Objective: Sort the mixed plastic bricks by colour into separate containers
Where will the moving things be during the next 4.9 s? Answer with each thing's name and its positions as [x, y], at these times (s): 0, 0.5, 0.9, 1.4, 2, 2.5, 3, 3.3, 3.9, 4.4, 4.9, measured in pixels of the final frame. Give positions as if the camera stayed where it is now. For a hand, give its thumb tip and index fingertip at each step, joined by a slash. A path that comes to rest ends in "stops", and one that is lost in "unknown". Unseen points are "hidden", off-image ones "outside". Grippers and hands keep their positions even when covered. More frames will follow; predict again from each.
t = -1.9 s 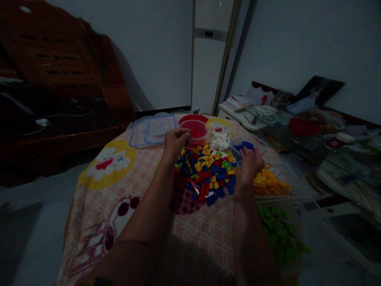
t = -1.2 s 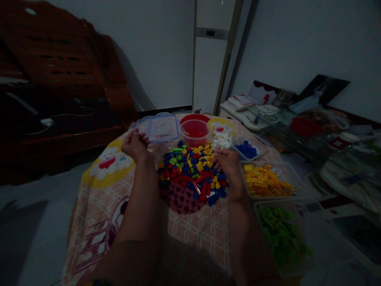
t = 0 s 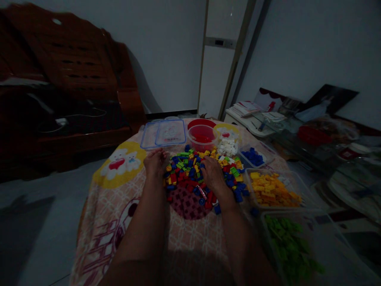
small blue brick: [202, 165] [228, 154] [244, 154] hidden hidden hidden hidden hidden hidden hidden hidden
small blue brick: hidden hidden hidden [211, 163] [225, 154] [245, 154] hidden hidden hidden hidden hidden
right hand: [202, 169]/[198, 164] [231, 154]/[231, 153] [244, 156]/[251, 152] [211, 165]/[207, 161] [225, 155]/[225, 155] [246, 157]/[254, 152] [214, 159]/[209, 158] [201, 168]/[198, 167] [201, 170]/[198, 166] [201, 168]/[198, 166] [201, 170]/[196, 168]

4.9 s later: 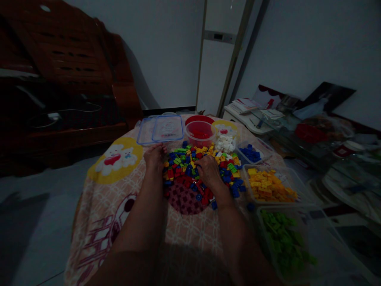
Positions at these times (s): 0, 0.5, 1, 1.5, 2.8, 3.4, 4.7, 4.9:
small blue brick: [197, 165] [199, 163] [218, 153] [244, 150] hidden hidden hidden hidden
small blue brick: hidden hidden hidden hidden [221, 163] [242, 150] hidden hidden
right hand: [198, 167]/[194, 165] [203, 166]/[196, 164] [222, 154]/[222, 152] [247, 152]/[252, 150] [221, 167]/[218, 162] [243, 150]/[246, 149] [227, 165]/[222, 163] [223, 168]/[219, 166]

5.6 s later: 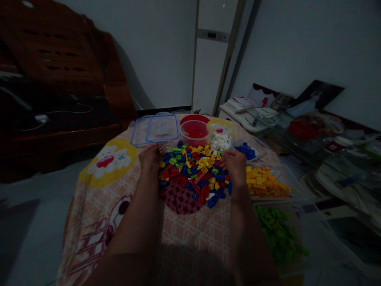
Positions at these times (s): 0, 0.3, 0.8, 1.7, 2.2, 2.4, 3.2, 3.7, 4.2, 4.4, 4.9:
small blue brick: [224, 157] [238, 149] hidden hidden hidden hidden hidden hidden hidden hidden hidden
small blue brick: hidden hidden hidden hidden hidden hidden [212, 171] [220, 159] [237, 149] hidden hidden
right hand: [223, 154]/[222, 154] [241, 152]/[245, 148] [215, 167]/[214, 169] [217, 156]/[219, 156] [236, 151]/[237, 149] [218, 162]/[218, 161] [215, 177]/[211, 175] [220, 155]/[221, 158] [243, 150]/[251, 145] [237, 149]/[239, 145] [196, 173]/[192, 169]

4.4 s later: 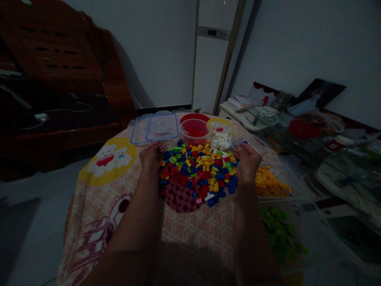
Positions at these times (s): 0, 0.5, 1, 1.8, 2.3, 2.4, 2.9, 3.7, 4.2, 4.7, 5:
small blue brick: hidden [193, 169] [195, 167] [237, 146] hidden hidden hidden hidden hidden hidden hidden
small blue brick: hidden hidden hidden hidden [185, 168] [185, 168] [185, 169] [238, 148] hidden hidden hidden
right hand: [237, 148]/[239, 144] [196, 172]/[192, 168] [199, 173]/[196, 171] [237, 148]/[239, 148] [221, 148]/[219, 147] [207, 150]/[205, 151] [183, 172]/[183, 167] [239, 149]/[244, 146] [212, 152]/[210, 153] [196, 171]/[192, 169] [193, 169]/[193, 169]

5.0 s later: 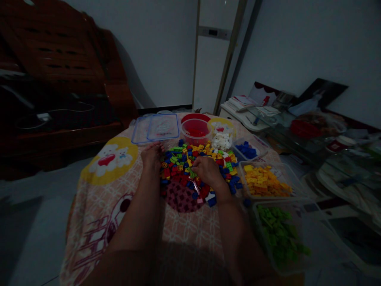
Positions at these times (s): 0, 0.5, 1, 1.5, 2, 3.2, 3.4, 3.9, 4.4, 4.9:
small blue brick: [193, 163] [235, 148] hidden hidden hidden hidden hidden hidden hidden hidden
right hand: [194, 169]/[194, 168] [235, 148]/[238, 149] [231, 149]/[231, 150] [207, 171]/[200, 169] [204, 170]/[201, 168] [235, 149]/[235, 147] [224, 158]/[222, 161] [227, 172]/[225, 171] [228, 154]/[231, 150] [231, 152]/[230, 152]

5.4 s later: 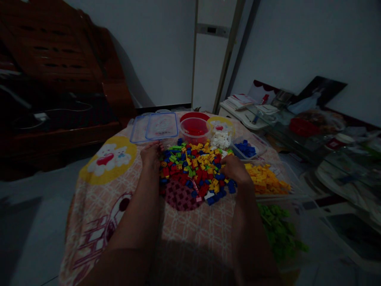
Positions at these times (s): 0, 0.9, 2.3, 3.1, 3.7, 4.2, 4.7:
small blue brick: hidden hidden hidden [214, 160] [213, 159] [214, 161] [233, 147]
right hand: [222, 172]/[219, 168] [218, 170]/[220, 170] [210, 164]/[207, 159] [217, 161]/[213, 158] [215, 161]/[214, 157] [217, 163]/[213, 159] [233, 151]/[236, 148]

